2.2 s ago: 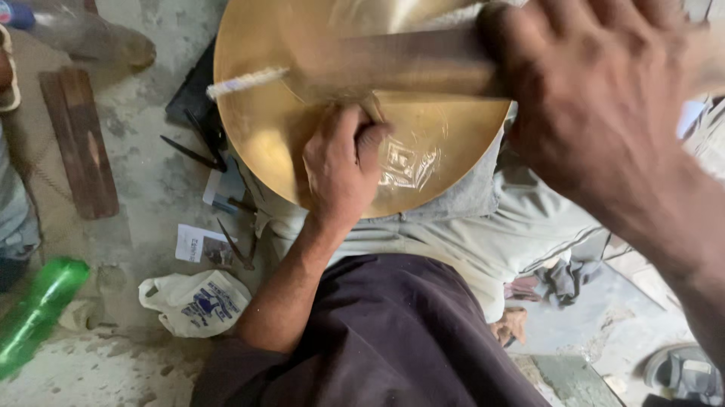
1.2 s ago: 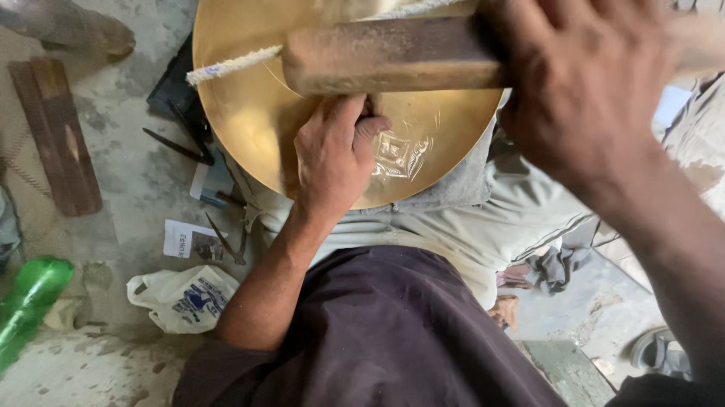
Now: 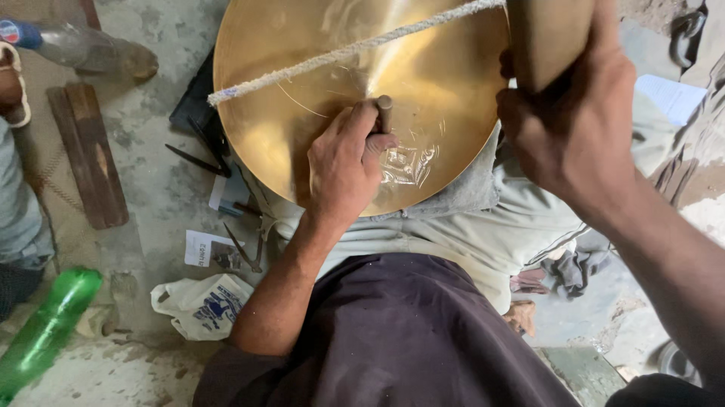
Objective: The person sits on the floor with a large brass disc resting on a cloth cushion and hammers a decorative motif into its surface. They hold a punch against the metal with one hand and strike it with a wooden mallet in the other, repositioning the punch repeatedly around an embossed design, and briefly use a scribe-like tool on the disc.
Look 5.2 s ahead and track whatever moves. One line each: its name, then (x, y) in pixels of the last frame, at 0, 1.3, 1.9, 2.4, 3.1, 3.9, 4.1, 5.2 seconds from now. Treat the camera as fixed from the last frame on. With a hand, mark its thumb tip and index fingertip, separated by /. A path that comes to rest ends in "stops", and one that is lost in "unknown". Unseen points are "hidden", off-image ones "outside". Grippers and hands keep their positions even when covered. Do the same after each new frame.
wooden mallet bar: (551, 45) (504, 82) (521, 76) (554, 83) (512, 102) (627, 191) (670, 229) (433, 6)
small engraving punch: (384, 115) (401, 123) (394, 124) (397, 121) (399, 124) (241, 192) (235, 211) (297, 114)
left hand: (392, 132)/(381, 109) (403, 141)/(399, 118) (394, 142)/(392, 118) (394, 139)/(393, 123) (394, 140)/(396, 122) (276, 199)/(252, 188) (265, 217)/(243, 213) (317, 121)/(294, 108)
right hand: (518, 90)/(525, 19) (538, 120)/(537, 79) (533, 112)/(528, 80) (520, 124)/(531, 92) (528, 127)/(526, 106) (568, 231)/(591, 218) (597, 257)/(625, 234) outside

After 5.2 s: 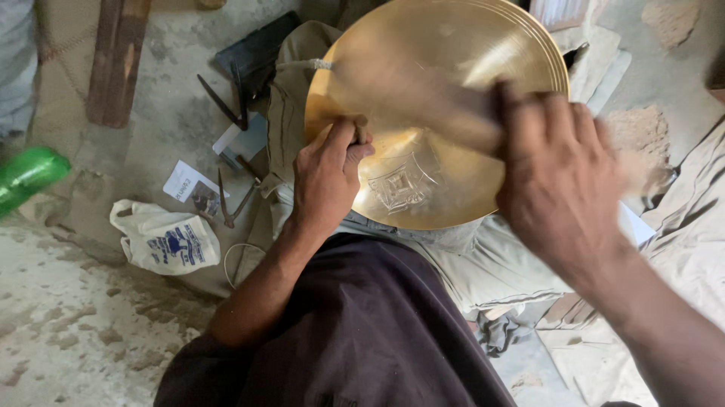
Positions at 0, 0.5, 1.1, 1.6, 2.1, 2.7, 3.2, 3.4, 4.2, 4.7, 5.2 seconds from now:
wooden mallet bar: (481, 119) (460, 99) (443, 77) (417, 56) (394, 59) (374, 72) (421, 93) (400, 93) (421, 116) (435, 110) (430, 105)
small engraving punch: (361, 131) (343, 120) (328, 113) (316, 118) (314, 120) (314, 127) (321, 142) (321, 142) (332, 145) (339, 146) (331, 140)
left hand: (372, 142)/(362, 127) (354, 134)/(343, 117) (344, 127)/(327, 115) (334, 128)/(316, 123) (334, 134)/(315, 130) (333, 135)/(315, 129) (338, 142)/(318, 142) (341, 146)/(321, 154) (352, 162)/(334, 160) (355, 154)/(340, 152) (351, 151)/(333, 153)
right hand: (530, 121)/(512, 72) (489, 116)/(469, 80) (480, 83)/(449, 54) (448, 81)/(442, 70) (449, 79)/(426, 34) (416, 81)/(400, 52) (421, 97)/(422, 71) (418, 88)/(416, 66) (443, 112)/(420, 86) (477, 109)/(455, 78) (461, 109)/(447, 85)

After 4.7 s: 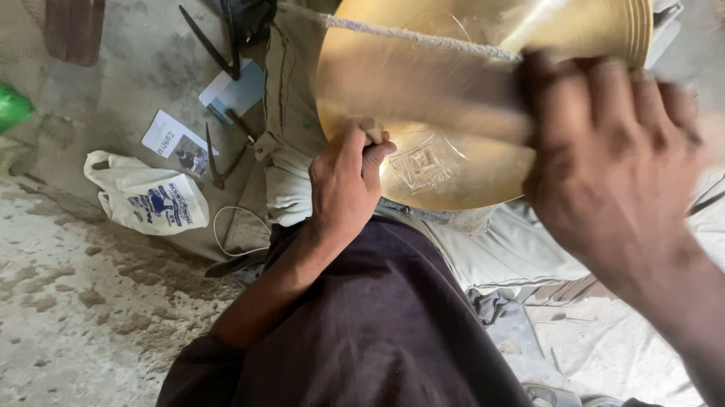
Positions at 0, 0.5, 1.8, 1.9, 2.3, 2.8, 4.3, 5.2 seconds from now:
wooden mallet bar: (515, 104) (508, 96) (473, 103) (470, 102) (454, 107) (438, 107) (482, 99) (469, 109)
small engraving punch: (373, 132) (365, 125) (359, 152) (353, 146) (359, 155) (359, 157) (382, 150) (376, 160)
left hand: (392, 143)/(373, 140) (388, 139)/(366, 141) (383, 155)/(363, 154) (382, 160)/(361, 159) (381, 158)/(363, 158) (381, 165)/(365, 164) (402, 163)/(385, 157) (395, 165)/(377, 162)
right hand: (573, 110)/(556, 67) (550, 107)/(540, 74) (509, 99)/(487, 68) (499, 90)/(472, 61) (490, 104)/(473, 72) (492, 117)/(482, 88) (553, 128)/(522, 80) (515, 109)/(487, 69)

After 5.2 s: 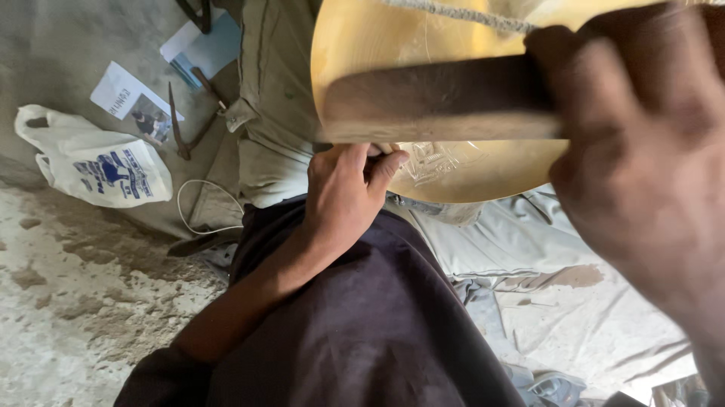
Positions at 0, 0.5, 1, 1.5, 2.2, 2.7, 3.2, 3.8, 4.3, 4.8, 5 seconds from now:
wooden mallet bar: (532, 96) (528, 88) (510, 54) (507, 19) (510, 7) (521, 24) (704, 254) (703, 361) outside outside outside
small engraving punch: (384, 148) (385, 143) (385, 129) (383, 109) (383, 100) (386, 96) (328, 103) (591, 198) (590, 219) (618, 220) (605, 213)
left hand: (407, 156)/(385, 150) (407, 150)/(381, 147) (408, 138)/(379, 137) (406, 122)/(383, 109) (409, 121)/(381, 122) (406, 114)/(383, 109) (369, 129)/(331, 80) (592, 223)/(607, 192) (609, 236)/(628, 202) (617, 245)/(623, 218) (606, 236)/(610, 209)
right hand: (595, 102)/(574, 43) (578, 100)/(554, 28) (551, 59)/outside (544, 28)/outside (555, 20)/outside (578, 23)/(564, 3) (620, 274)/(673, 268) (631, 354)/(658, 351) outside outside outside

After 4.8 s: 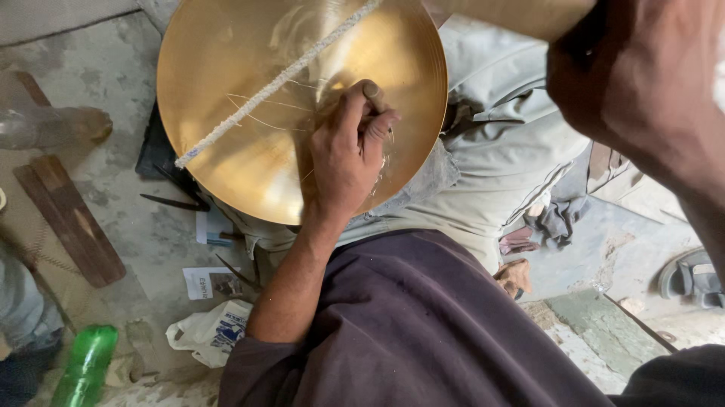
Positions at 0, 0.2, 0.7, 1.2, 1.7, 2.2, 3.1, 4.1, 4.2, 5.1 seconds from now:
wooden mallet bar: (555, 16) (521, 21) (521, 22) (502, 27) (507, 57) (563, 83) (485, 91) (508, 84) (514, 52) (534, 76)
small engraving punch: (376, 98) (372, 100) (371, 98) (376, 97) (396, 101) (420, 106) (382, 127) (384, 124) (386, 114) (403, 111)
left hand: (396, 112)/(379, 93) (392, 111)/(376, 94) (392, 113)/(376, 98) (394, 117)/(377, 100) (409, 122)/(397, 89) (417, 129)/(417, 104) (394, 137)/(384, 112) (396, 133)/(383, 118) (398, 131)/(386, 112) (404, 127)/(398, 109)
right hand: (595, 31)/(588, 9) (562, 35)/(578, 38) (560, 40)/(552, 53) (543, 57)/(545, 65) (544, 77)/(531, 64) (561, 108)/(552, 86) (517, 104)/(508, 85) (521, 78)/(516, 68) (524, 67)/(522, 36) (535, 116)/(544, 78)

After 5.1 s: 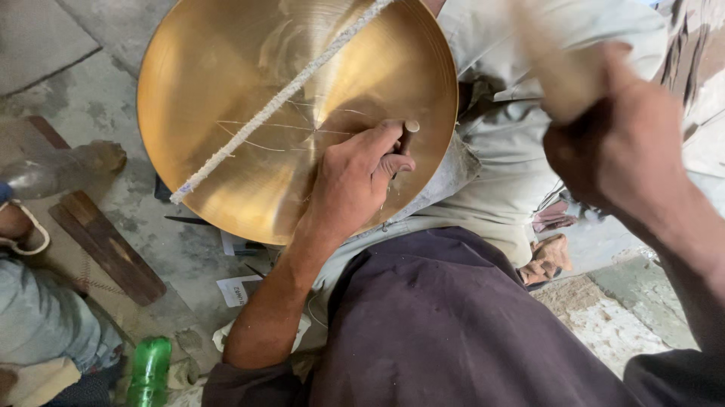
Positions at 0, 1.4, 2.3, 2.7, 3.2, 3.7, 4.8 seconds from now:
wooden mallet bar: (566, 74) (511, 102) (533, 143) (560, 101) (550, 101) (518, 112) (467, 139)
small engraving punch: (408, 137) (384, 153) (394, 162) (401, 153) (392, 153) (386, 158) (368, 160)
left hand: (411, 155)/(401, 135) (389, 173)/(384, 147) (402, 169)/(393, 146) (406, 171)/(401, 143) (397, 174)/(389, 144) (391, 179)/(381, 154) (376, 186)/(366, 156)
right hand: (570, 122)/(580, 76) (528, 125)/(529, 92) (550, 142)/(539, 124) (537, 149)/(573, 101) (534, 149)/(574, 111) (531, 156)/(546, 106) (514, 166)/(519, 148)

